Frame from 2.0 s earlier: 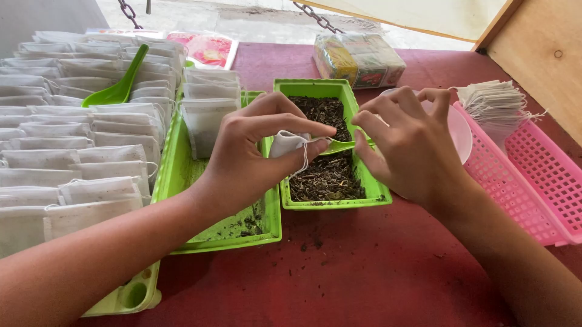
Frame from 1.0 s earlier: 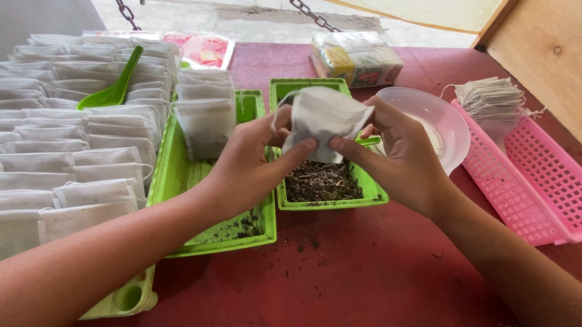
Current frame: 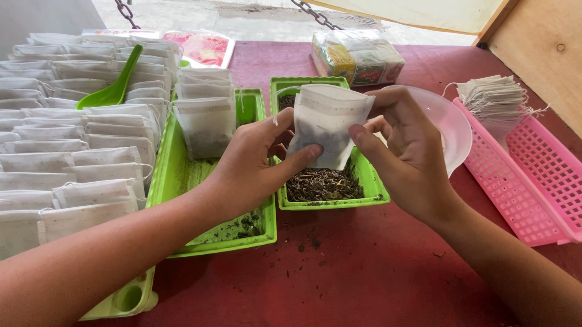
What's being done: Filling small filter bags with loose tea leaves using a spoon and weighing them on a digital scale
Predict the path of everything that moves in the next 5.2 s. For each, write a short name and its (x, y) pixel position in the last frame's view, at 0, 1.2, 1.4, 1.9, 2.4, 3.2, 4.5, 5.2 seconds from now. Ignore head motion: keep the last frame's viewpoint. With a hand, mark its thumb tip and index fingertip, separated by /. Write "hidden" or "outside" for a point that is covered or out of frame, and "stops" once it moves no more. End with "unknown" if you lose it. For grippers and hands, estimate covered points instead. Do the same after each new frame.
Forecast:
white filter bag filled with tea: (327, 127) (335, 127) (332, 120) (335, 107) (331, 105) (334, 115) (321, 135) (320, 137)
left hand: (318, 149)/(312, 139) (320, 152)/(296, 144) (317, 149)/(316, 138) (316, 143)/(313, 127) (312, 139)/(307, 130) (313, 139)/(308, 140) (318, 146)/(315, 140) (318, 145)/(314, 133)
right hand: (356, 127)/(360, 110) (336, 141)/(345, 127) (328, 150)/(333, 101) (340, 143)/(337, 118) (333, 146)/(322, 122) (335, 148)/(324, 130) (331, 146)/(335, 155) (333, 149)/(323, 129)

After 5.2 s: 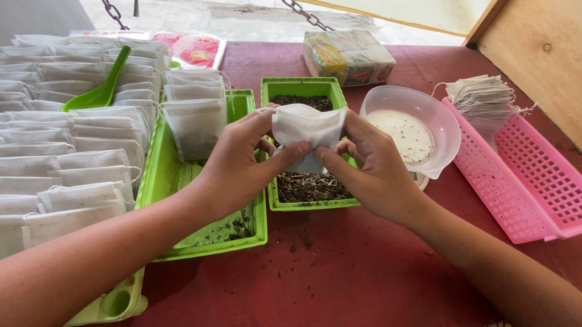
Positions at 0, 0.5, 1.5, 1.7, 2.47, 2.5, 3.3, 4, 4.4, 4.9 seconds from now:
white filter bag filled with tea: (307, 137) (305, 143) (302, 149) (302, 148) (303, 148) (303, 148) (303, 147) (301, 152) (302, 147) (304, 141)
left hand: (305, 146)/(302, 134) (301, 146)/(299, 150) (303, 145)/(306, 144) (300, 145)/(302, 142) (305, 147)/(305, 145) (305, 145)/(305, 145) (307, 148)/(299, 146) (302, 146)/(308, 145) (307, 144)/(307, 148) (302, 138)/(305, 138)
right hand: (320, 149)/(310, 130) (315, 152)/(323, 156) (318, 147)/(315, 146) (319, 147)/(317, 147) (319, 146)/(316, 142) (318, 146)/(316, 142) (321, 145)/(320, 140) (320, 147)/(316, 143) (321, 145)/(319, 141) (324, 140)/(325, 136)

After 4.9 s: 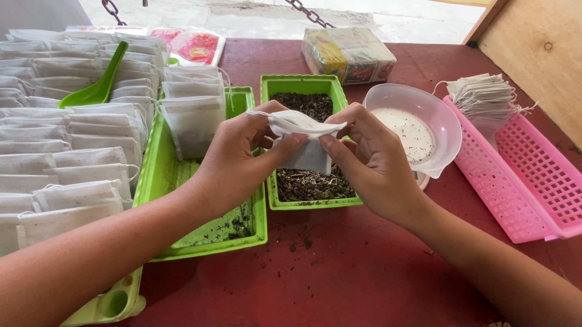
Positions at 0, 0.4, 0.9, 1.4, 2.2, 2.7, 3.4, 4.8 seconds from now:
white filter bag filled with tea: (306, 140) (303, 139) (309, 134) (311, 96) (311, 101) (322, 97) (323, 115) (311, 123)
left hand: (304, 137)/(306, 136) (303, 137)/(306, 136) (302, 135)/(309, 124) (301, 133)/(292, 124) (305, 144)/(305, 128) (300, 136)/(299, 129) (310, 150)/(290, 144) (310, 146)/(307, 119)
right hand: (326, 139)/(327, 135) (320, 141)/(321, 145) (327, 136)/(328, 128) (320, 145)/(322, 125) (323, 142)/(324, 140) (325, 140)/(323, 125) (311, 160)/(311, 129) (320, 145)/(313, 123)

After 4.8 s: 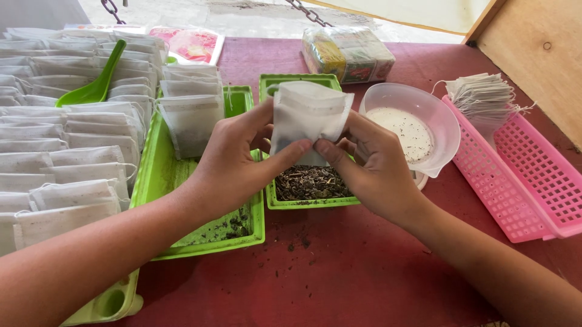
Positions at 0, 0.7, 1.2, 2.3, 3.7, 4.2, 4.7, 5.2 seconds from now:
white filter bag filled with tea: (308, 122) (308, 139) (307, 148) (327, 155) (410, 132) (406, 125) (398, 123) (405, 123)
left hand: (308, 144)/(304, 117) (302, 139)/(297, 136) (304, 138)/(299, 139) (333, 139)/(319, 124) (405, 110)/(409, 97) (386, 88)/(382, 85) (376, 90)/(379, 87) (376, 95)/(377, 89)
right hand: (318, 144)/(311, 121) (323, 141)/(317, 130) (317, 144)/(319, 145) (351, 138)/(348, 123) (421, 121)/(426, 128) (433, 97)/(430, 104) (412, 102)/(413, 104) (419, 100)/(415, 101)

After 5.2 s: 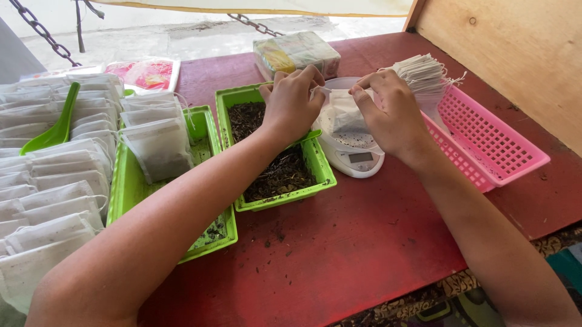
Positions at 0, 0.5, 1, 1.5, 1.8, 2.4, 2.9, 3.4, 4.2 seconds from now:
white filter bag filled with tea: (347, 113) (348, 113) (351, 114) (351, 114) (351, 114) (351, 114) (351, 114) (351, 114) (358, 74)
left hand: (321, 92)/(321, 87) (321, 93)/(320, 87) (322, 81)/(320, 83) (337, 82)/(330, 98) (338, 79)/(333, 104) (334, 75)/(332, 105) (334, 78)/(332, 105) (337, 83)/(335, 111) (355, 80)/(339, 51)
right hand: (356, 90)/(354, 92) (358, 86)/(356, 92) (367, 79)/(365, 87) (375, 77)/(378, 79) (374, 86)/(380, 97) (374, 82)/(386, 100) (371, 84)/(383, 104) (364, 92)/(376, 111) (371, 75)/(373, 69)

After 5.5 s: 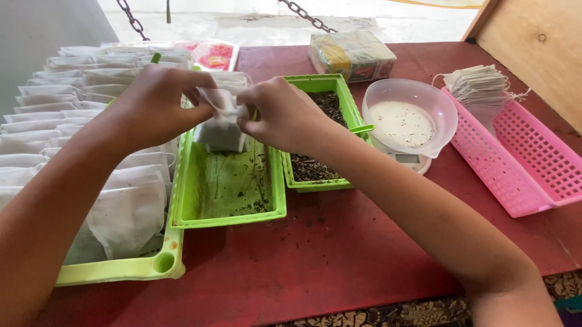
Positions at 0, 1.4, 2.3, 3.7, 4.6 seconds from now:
empty white filter bag: hidden hidden hidden (407, 62) (329, 130)
left hand: (209, 112)/(220, 109) (226, 124)/(227, 75) (510, 104)/(497, 107) (395, 38)/(401, 30) (324, 117)/(326, 98)
right hand: (243, 126)/(242, 126) (256, 151)/(251, 164) (505, 122)/(497, 118) (540, 65)/(534, 63) (356, 131)/(339, 123)

